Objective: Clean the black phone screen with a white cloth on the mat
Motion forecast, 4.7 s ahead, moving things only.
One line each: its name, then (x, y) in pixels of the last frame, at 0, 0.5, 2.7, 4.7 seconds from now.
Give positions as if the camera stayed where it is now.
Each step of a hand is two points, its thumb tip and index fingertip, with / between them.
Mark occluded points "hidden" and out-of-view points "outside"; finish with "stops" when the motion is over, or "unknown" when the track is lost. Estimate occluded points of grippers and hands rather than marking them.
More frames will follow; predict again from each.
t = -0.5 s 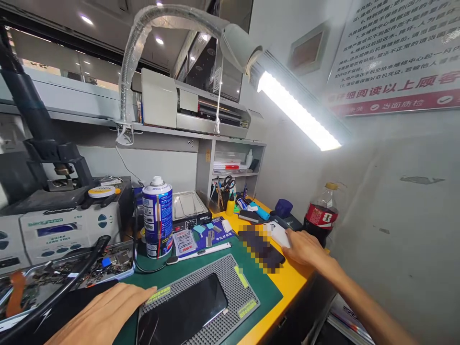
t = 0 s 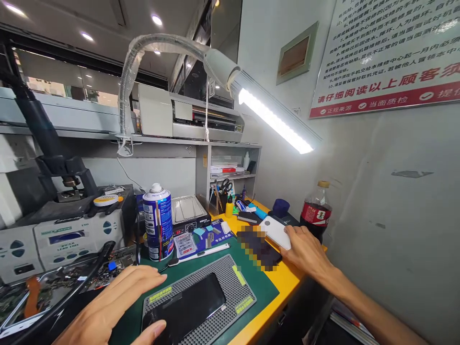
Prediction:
white power bank: (277, 233) (289, 275) (285, 244) (284, 240)
short white charging cable: hidden hidden (325, 289) (285, 263)
right hand: (280, 241)/(284, 234) (308, 274)/(281, 274) (298, 248)/(289, 244) (285, 265)/(281, 275)

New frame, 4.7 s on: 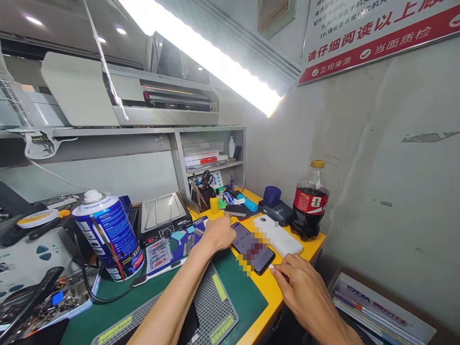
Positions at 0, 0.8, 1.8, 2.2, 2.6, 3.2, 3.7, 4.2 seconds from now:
black phone with glossy screen: (188, 324) (188, 324) (188, 324) (188, 324) (188, 324) (188, 324) (188, 324) (180, 336)
short white charging cable: (272, 269) (283, 277) (282, 277) (278, 276) (261, 283) stops
left hand: (236, 230)/(232, 221) (240, 230)/(237, 220) (139, 293)/(153, 264) (111, 313)/(125, 285) (87, 323)/(109, 299) outside outside outside
right hand: (276, 266)/(273, 277) (285, 273)/(280, 268) (285, 251)/(294, 260) (280, 246)/(287, 255) (271, 262)/(276, 256) (161, 291)/(159, 290) (164, 329)/(156, 306) (162, 329)/(156, 310)

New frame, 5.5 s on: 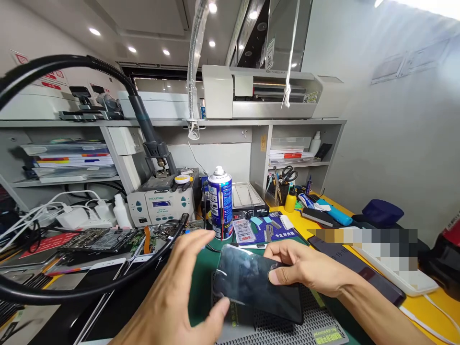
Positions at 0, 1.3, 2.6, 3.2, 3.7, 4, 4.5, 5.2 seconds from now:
small white cloth: (286, 221) (286, 221) (286, 222) (267, 218) (258, 232) (252, 233) (243, 235) (258, 228)
black phone with glossy screen: (257, 283) (237, 269) (235, 272) (242, 275) (250, 279) (253, 281) (261, 288) (245, 281)
left hand: (212, 293)/(211, 238) (237, 239)/(258, 253) (237, 241)/(252, 253) (243, 247)/(265, 269) (254, 258)/(276, 288) (258, 263)/(276, 298) (263, 269)/(279, 304) (244, 253)/(269, 274)
right hand: (269, 282)/(276, 272) (239, 292)/(240, 328) (283, 220)/(287, 215) (266, 213)/(266, 219) (257, 230)/(262, 243) (251, 230)/(258, 243) (241, 233)/(248, 244) (258, 227)/(268, 233)

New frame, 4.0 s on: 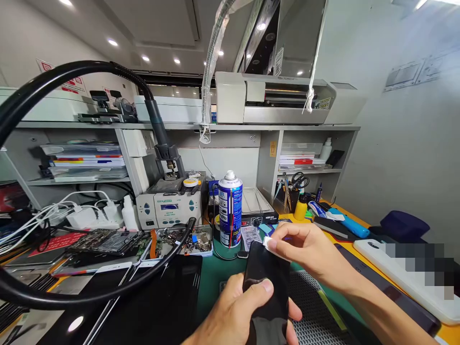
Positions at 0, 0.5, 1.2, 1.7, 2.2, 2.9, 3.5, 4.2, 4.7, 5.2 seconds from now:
small white cloth: (267, 242) (259, 244) (274, 237) (265, 259) (263, 267) (259, 299) (237, 344) outside (221, 313) (228, 300)
black phone with glossy screen: (267, 295) (276, 303) (257, 294) (250, 293) (247, 294) (244, 289) (240, 285) (242, 267) (249, 272) (251, 279)
left hand: (275, 276)/(296, 318) (280, 283)/(298, 324) (259, 263)/(286, 288) (253, 255)/(265, 269) (251, 254)/(258, 275) (249, 252)/(253, 268) (246, 250)/(259, 269) (246, 253)/(258, 264) (244, 252)/(262, 280) (241, 246)/(254, 248)
right hand: (266, 239)/(273, 253) (257, 241)/(262, 254) (274, 236)/(284, 242) (267, 260)/(282, 265) (265, 267)/(279, 274) (263, 298)/(276, 307) outside (223, 336)/outside (227, 308)/(235, 321) (231, 306)/(237, 315)

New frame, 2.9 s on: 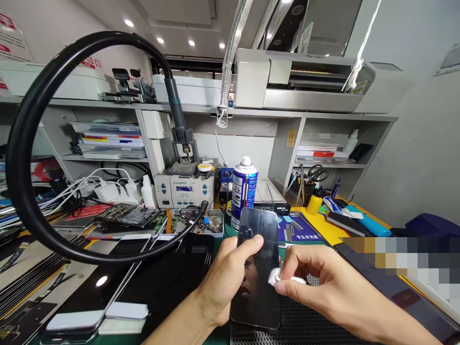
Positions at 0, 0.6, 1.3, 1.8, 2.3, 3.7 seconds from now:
small white cloth: (276, 278) (258, 313) (235, 309) (244, 281) (247, 271) (301, 196)
black phone with glossy screen: (257, 268) (253, 265) (255, 249) (263, 254) (264, 261) (273, 286)
left hand: (263, 236)/(267, 251) (260, 233)/(272, 253) (260, 237)/(272, 248) (258, 235)/(276, 263) (256, 230)/(267, 234) (281, 261)/(301, 298)
right hand: (275, 280)/(287, 289) (269, 322)/(263, 327) (236, 306)/(243, 316) (241, 283)/(247, 296) (245, 282)/(250, 291) (301, 195)/(294, 205)

